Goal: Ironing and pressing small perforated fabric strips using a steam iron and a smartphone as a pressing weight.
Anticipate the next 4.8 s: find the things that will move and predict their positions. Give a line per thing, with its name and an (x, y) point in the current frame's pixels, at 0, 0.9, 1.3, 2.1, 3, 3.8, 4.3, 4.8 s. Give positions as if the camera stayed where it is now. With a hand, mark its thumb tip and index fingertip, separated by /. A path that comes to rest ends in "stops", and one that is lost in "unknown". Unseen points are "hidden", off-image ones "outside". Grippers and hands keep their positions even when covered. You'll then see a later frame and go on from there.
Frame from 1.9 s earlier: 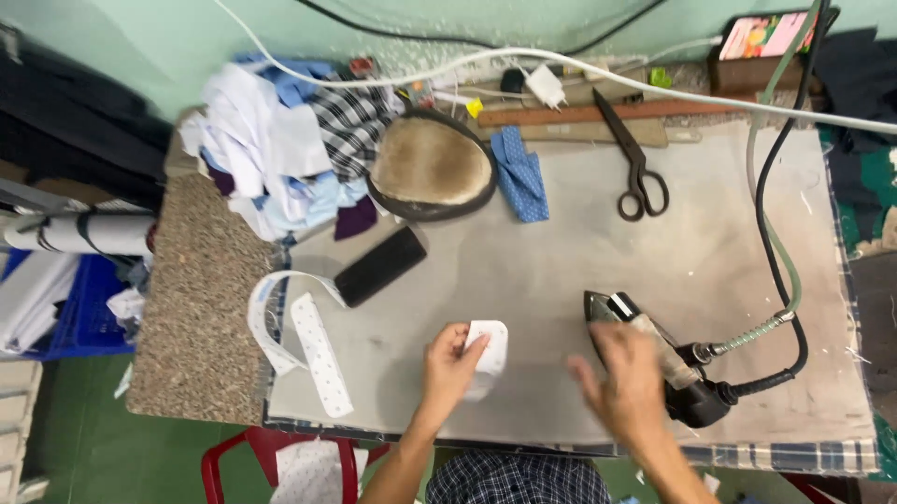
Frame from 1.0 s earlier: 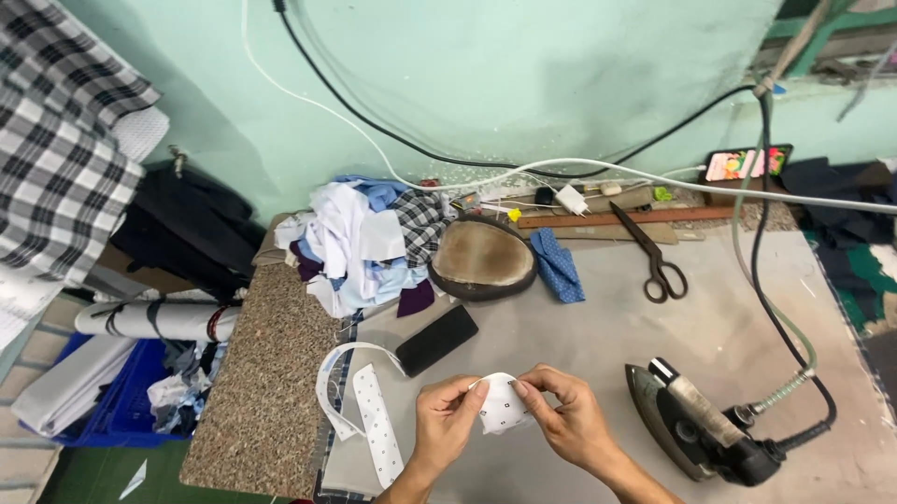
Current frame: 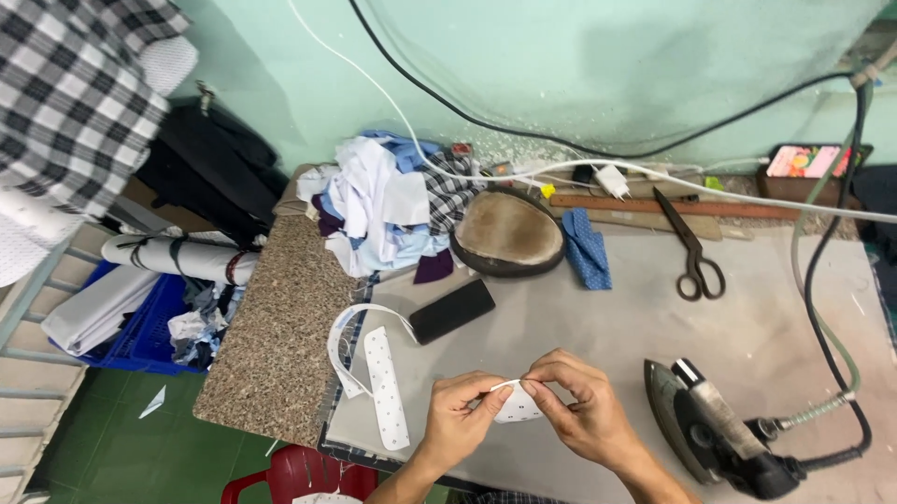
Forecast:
white patterned fabric cuff strip: (516, 402) (551, 435) (551, 434) (548, 434) (545, 433) (546, 425) (544, 424) (552, 420)
steam iron: (715, 428) (715, 428) (715, 428) (697, 420) (647, 414) (638, 399) (631, 392) (610, 375)
left hand: (509, 389)/(514, 387) (588, 416)/(578, 376) (582, 420)/(573, 382) (573, 403)/(571, 382) (571, 406)/(566, 386) (572, 401)/(554, 372) (566, 402)/(550, 375) (568, 444)/(544, 407)
right hand: (525, 385)/(524, 383) (576, 388)/(583, 386) (683, 449)/(696, 438) (686, 407)/(700, 386) (607, 416)/(637, 402) (598, 409)/(619, 384) (595, 401)/(614, 377) (571, 383)/(596, 366)

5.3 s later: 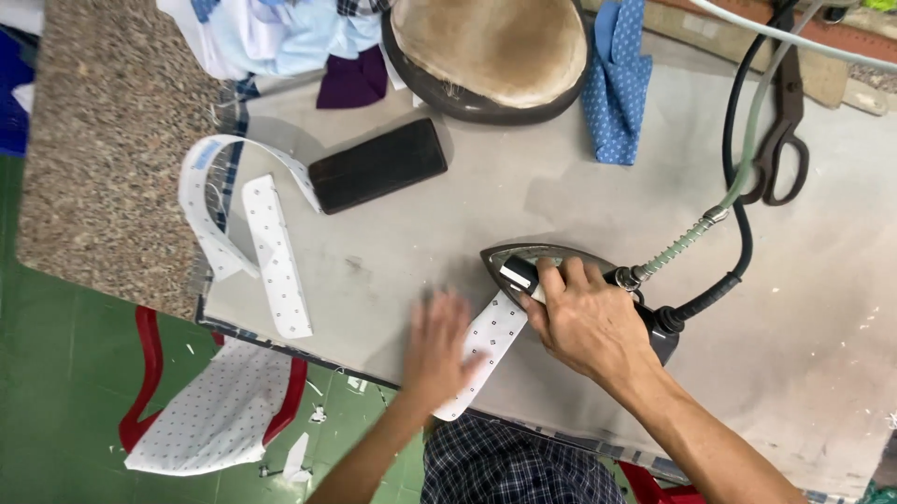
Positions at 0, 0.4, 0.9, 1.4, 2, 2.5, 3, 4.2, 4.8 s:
white patterned fabric cuff strip: (488, 342) (488, 342) (488, 342) (488, 342) (488, 342) (488, 342) (488, 342) (488, 342) (499, 318)
steam iron: (577, 297) (579, 311) (575, 326) (583, 325) (618, 364) (746, 374) (748, 378) (733, 364) (734, 367)
black phone-like rectangular weight: (377, 165) (388, 165) (388, 241) (385, 282) (460, 258) (386, 187) stops
left hand: (489, 350)/(467, 300) (419, 196)/(405, 146) (404, 267)/(385, 228) (403, 308)/(382, 276) (470, 299)/(486, 258) outside unknown
right hand: (523, 302)/(545, 263) (525, 306)/(559, 298) (522, 308)/(560, 302) (526, 309)/(559, 302) (554, 353)/(587, 346) (733, 373)/(799, 356) (691, 407)/(793, 390) (737, 321)/(800, 321) (746, 335)/(759, 338)

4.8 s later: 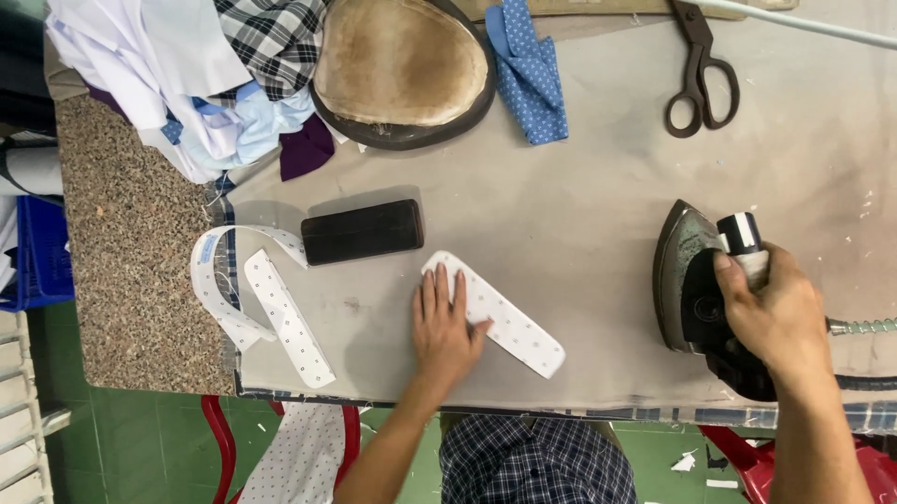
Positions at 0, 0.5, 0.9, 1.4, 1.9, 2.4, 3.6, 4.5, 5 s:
white patterned fabric cuff strip: (495, 315) (490, 318) (490, 322) (485, 331) (484, 322) (495, 329) stops
steam iron: (719, 294) (548, 290) (528, 281) (526, 291) (513, 280) (483, 278) (496, 298) (500, 307) (548, 336)
black phone-like rectangular weight: (362, 231) (362, 231) (362, 231) (362, 231) (362, 231) (355, 202) (362, 229) (367, 307) (432, 265)
left hand: (491, 317)/(459, 269) (485, 342)/(473, 290) (486, 340)/(468, 294) (415, 251)/(385, 219) (483, 332)/(446, 290) (389, 218)/(379, 183) (385, 260)/(352, 217) (389, 322)/(359, 293) (449, 291)/(462, 248)
right hand: (722, 260)/(743, 259) (530, 287)/(553, 247) (486, 292)/(506, 254) (530, 318)/(522, 261) (476, 289)/(502, 263) (443, 289)/(470, 271) (447, 307)/(471, 290) (451, 309)/(475, 294) (495, 345)/(521, 330)

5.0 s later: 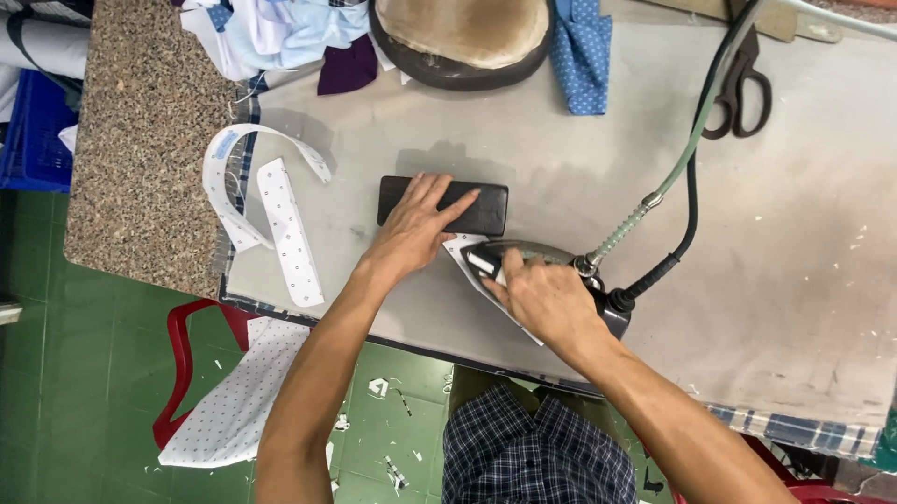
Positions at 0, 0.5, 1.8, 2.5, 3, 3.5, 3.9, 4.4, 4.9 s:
white patterned fabric cuff strip: (495, 294) (495, 294) (495, 294) (495, 279) (543, 267) (532, 319) (531, 318) stops
steam iron: (544, 287) (716, 296) (718, 290) (716, 290) (720, 291) (720, 291) (689, 321) (680, 316) (670, 305)
black phone-like rectangular weight: (443, 206) (531, 294) (353, 121) stops
left hand: (454, 234)/(478, 193) (505, 310)/(565, 302) (509, 297)/(508, 269) (450, 231)/(430, 230) (526, 201)/(524, 194) (552, 349)/(554, 303) (579, 296)/(569, 265) stops
right hand: (491, 285)/(519, 277) (702, 302)/(744, 265) (706, 277)/(762, 256) (704, 275)/(764, 254) (708, 273)/(761, 253) (712, 280)/(740, 257) (651, 323)/(687, 296) (629, 324)/(665, 290) (618, 316)/(650, 283)

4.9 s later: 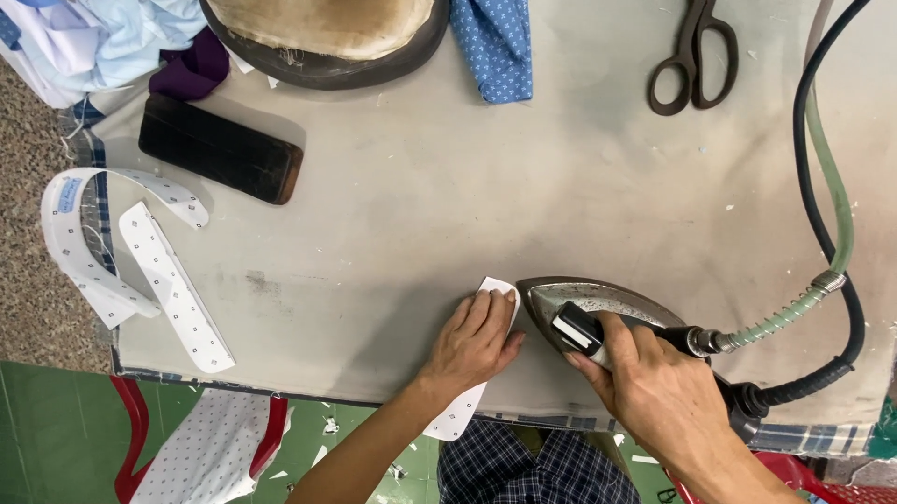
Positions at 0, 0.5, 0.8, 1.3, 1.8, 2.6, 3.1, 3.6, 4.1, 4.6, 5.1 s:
steam iron: (634, 344) (634, 337) (635, 335) (636, 337) (645, 339) (672, 343) (636, 339) (630, 321) (625, 316) (629, 320) (644, 333)
black phone-like rectangular weight: (220, 148) (220, 148) (220, 148) (220, 148) (220, 148) (220, 148) (220, 148) (220, 148) (220, 148) (282, 190) (458, 241)
left hand: (524, 331)/(511, 294) (523, 332)/(508, 296) (523, 329)/(509, 299) (524, 332)/(513, 294) (523, 331)/(510, 295) (520, 332)/(509, 299) (520, 330)/(507, 298) (527, 365)/(500, 303) (489, 335)/(463, 276) (383, 236)/(312, 186) (478, 294)/(510, 241)
right hand: (573, 362)/(609, 315) (571, 355)/(619, 333) (571, 353)/(619, 328) (571, 352)/(621, 337) (576, 353)/(628, 334) (648, 368)/(674, 312) (576, 347)/(610, 304) (573, 338)/(612, 323) (567, 337)/(606, 317) (572, 339)/(600, 309) (584, 360)/(609, 322)

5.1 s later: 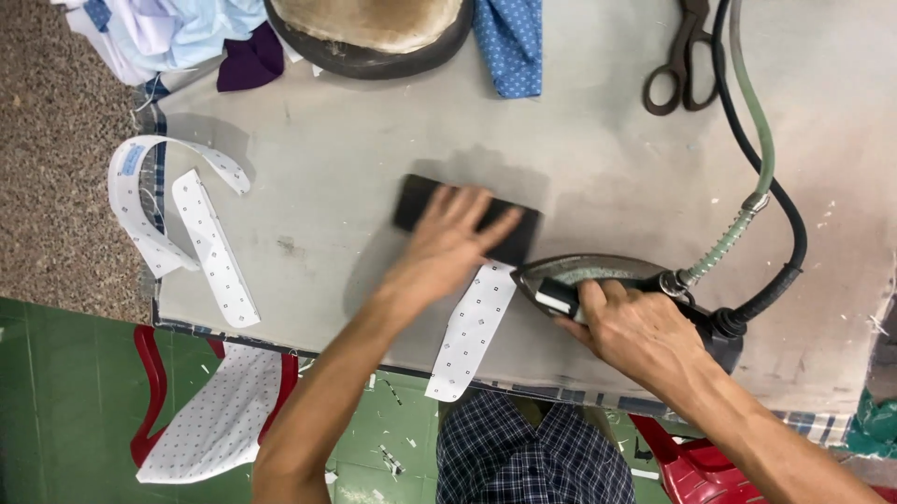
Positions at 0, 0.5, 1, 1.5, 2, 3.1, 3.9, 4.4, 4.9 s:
white patterned fabric cuff strip: (471, 329) (471, 329) (471, 329) (471, 329) (483, 327) (497, 256) (500, 270) (513, 275) (511, 277)
steam iron: (625, 304) (733, 331) (730, 332) (733, 340) (740, 344) (729, 348) (614, 273) (611, 164) (599, 117)
black phone-like rectangular weight: (465, 220) (510, 265) (509, 264) (397, 155) (397, 155) (397, 155) (402, 144) stops
left hand: (480, 267)/(511, 219) (500, 288)/(559, 287) (502, 286)/(557, 287) (457, 269)/(461, 259) (494, 315)/(466, 306) (505, 332)/(463, 279) (460, 221)/(454, 161) (528, 295)/(538, 231) (527, 298)/(537, 231)
right hand: (571, 327)/(595, 294) (722, 355)/(770, 309) (707, 384)/(769, 325) (702, 317)/(756, 281) (705, 317)/(756, 282) (693, 320)/(731, 325) (593, 245)/(631, 228) (601, 109)/(632, 127) (613, 27)/(639, 60)

